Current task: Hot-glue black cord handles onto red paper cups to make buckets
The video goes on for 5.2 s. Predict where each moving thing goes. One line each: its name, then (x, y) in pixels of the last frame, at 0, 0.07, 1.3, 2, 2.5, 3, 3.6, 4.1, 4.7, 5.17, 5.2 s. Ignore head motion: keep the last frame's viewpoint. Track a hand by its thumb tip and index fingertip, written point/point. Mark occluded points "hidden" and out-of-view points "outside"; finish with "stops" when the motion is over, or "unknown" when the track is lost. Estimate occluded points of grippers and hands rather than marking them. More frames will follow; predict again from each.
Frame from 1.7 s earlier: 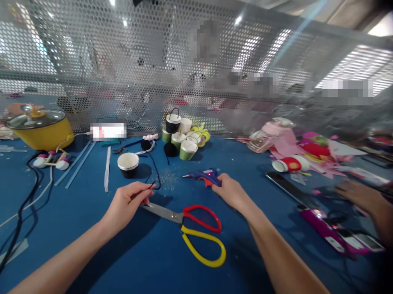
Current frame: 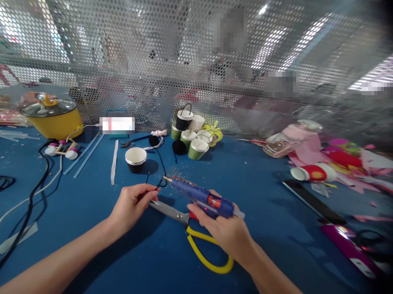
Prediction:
blue hot glue gun: (204, 199) (205, 200) (206, 201) (207, 201) (208, 202) (208, 202) (217, 195) (220, 207) (215, 205) (218, 203) (218, 203)
short black cord piece: (157, 187) (157, 187) (157, 188) (158, 188) (158, 188) (157, 184) (157, 182) (149, 181) stops
left hand: (157, 191)/(159, 194) (157, 192)/(159, 194) (158, 192)/(160, 195) (158, 192)/(160, 195) (157, 193)/(160, 196) (159, 188)/(160, 196) (157, 184)/(160, 190) (149, 181)/(152, 181) stops
right hand: (191, 202)/(191, 205) (190, 202)/(192, 204) (192, 203)/(194, 207) (192, 203)/(193, 210) (192, 205)/(196, 208) (192, 207)/(195, 210) (197, 200)/(196, 205) (197, 212)/(195, 214) (194, 210)/(197, 211) stops

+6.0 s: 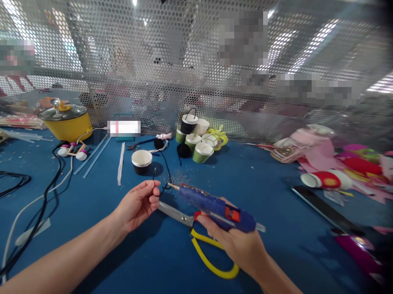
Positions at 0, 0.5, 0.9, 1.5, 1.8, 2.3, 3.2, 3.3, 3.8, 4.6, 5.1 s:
blue hot glue gun: (219, 209) (217, 209) (219, 209) (217, 209) (223, 204) (219, 206) (223, 187) (231, 191) (216, 180) (217, 186) (217, 186)
short black cord piece: (155, 185) (154, 184) (154, 184) (154, 183) (154, 183) (153, 181) (155, 179) (156, 179) (147, 156) (153, 149) (148, 140)
left hand: (154, 184)/(158, 184) (154, 184)/(159, 184) (154, 184)/(158, 183) (153, 184)/(157, 183) (153, 183)/(157, 183) (153, 181)/(156, 181) (156, 175)/(158, 178) (156, 174)/(158, 178) (148, 159)/(152, 158) (153, 149)/(155, 153) (147, 141)/(146, 141)
right hand: (197, 214)/(200, 213) (196, 211)/(199, 215) (197, 213)/(202, 215) (199, 213)/(202, 216) (204, 212)/(204, 218) (200, 210)/(201, 217) (209, 200)/(216, 217) (213, 206)/(215, 216) (210, 185)/(214, 197) (190, 163)/(189, 166) (161, 148)/(161, 152)

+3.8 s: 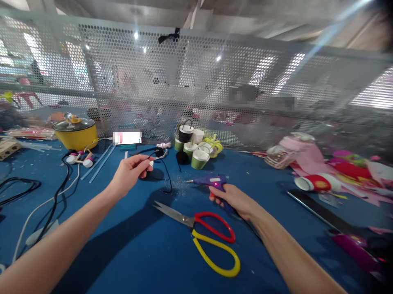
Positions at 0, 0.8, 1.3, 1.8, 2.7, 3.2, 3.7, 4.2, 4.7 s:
blue hot glue gun: (212, 182) (212, 191) stops
short black cord piece: (150, 158) (155, 153) (151, 146) (145, 149) (145, 151) (146, 150) (149, 158) (168, 196) hidden
black-wrapped paper cup: (148, 168) (148, 168) (148, 168) (148, 168) (148, 168) (145, 165) (150, 170) (172, 212) (175, 236)
left hand: (151, 161)/(155, 160) (155, 152)/(157, 156) (150, 146)/(148, 147) (140, 152)/(140, 154) (139, 155)/(139, 157) (138, 163)/(141, 157) (147, 177)/(147, 166) (166, 226)/(158, 215) (172, 248)/(166, 232)
right hand: (207, 186)/(212, 198) (188, 165)/(187, 168) (161, 153)/(162, 156) (152, 152)/(152, 154) (150, 156)/(151, 158) (153, 157)/(152, 158) (158, 161)/(157, 161) (180, 194)/(180, 196) (162, 232)/(170, 231)

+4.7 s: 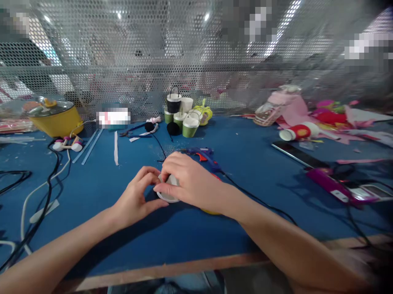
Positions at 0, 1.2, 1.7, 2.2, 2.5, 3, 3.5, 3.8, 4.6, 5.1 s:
short black cord piece: hidden (167, 178) (171, 178) (170, 181) (172, 180) (174, 183) (174, 184) (174, 185) (172, 182) (172, 181)
left hand: (168, 200)/(161, 188) (168, 200)/(161, 188) (170, 200)/(161, 189) (171, 201)/(164, 186) (171, 199)/(166, 189) (170, 199)/(166, 196) stops
right hand: (156, 187)/(164, 185) (155, 188)/(157, 184) (178, 179)/(174, 179) (176, 179)/(170, 173) (176, 176)/(170, 171) (176, 174)/(172, 174) stops

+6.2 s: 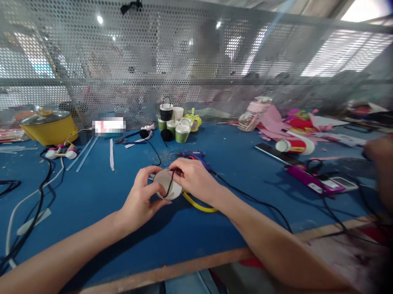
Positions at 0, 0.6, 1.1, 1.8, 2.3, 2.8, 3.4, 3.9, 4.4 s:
short black cord piece: (170, 181) (170, 181) (157, 166) (185, 83) (192, 84) (194, 123) (199, 124) stops
black-wrapped paper cup: (168, 185) (167, 185) (159, 176) (177, 103) (187, 103) (193, 130) stops
left hand: (169, 197)/(164, 196) (168, 198)/(162, 199) (162, 187)/(154, 185) (146, 164)/(143, 173) (150, 169)/(149, 182) (150, 168)/(150, 182) (151, 168)/(151, 182) (151, 168)/(151, 182) (144, 164)/(148, 164)
right hand: (170, 172)/(169, 174) (170, 173)/(169, 175) (166, 174)/(166, 164) (184, 103)/(184, 105) (191, 100)/(192, 101) (195, 128)/(196, 125) (177, 114)/(177, 112) unknown

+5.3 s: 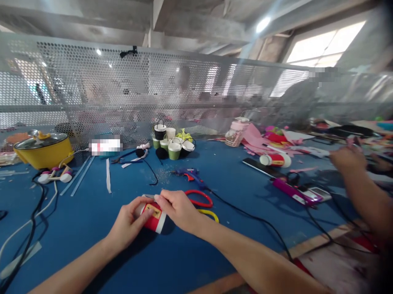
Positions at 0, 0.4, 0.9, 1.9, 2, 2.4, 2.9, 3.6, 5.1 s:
blue hot glue gun: (191, 174) (191, 174) (191, 174) (191, 174) (191, 174) (191, 174) (190, 174) (191, 175) (187, 183)
red paper cup: (153, 216) (152, 218) (152, 218) (152, 216) (152, 216) (153, 214) (146, 213) (146, 214) (148, 186)
left hand: (153, 208)/(154, 204) (153, 208)/(155, 202) (153, 209)/(155, 203) (150, 226)/(154, 199) (149, 226)/(154, 198) (151, 230)/(151, 205) (146, 228)/(146, 202) (141, 226)/(144, 203) (157, 187)/(147, 180)
right hand: (156, 196)/(167, 209) (157, 201)/(157, 207) (156, 203)/(157, 208) (179, 173)/(177, 176) (178, 174)/(177, 180) (172, 187)/(174, 192) (196, 177)/(198, 180) (195, 181)/(197, 181) (175, 188)/(175, 191)

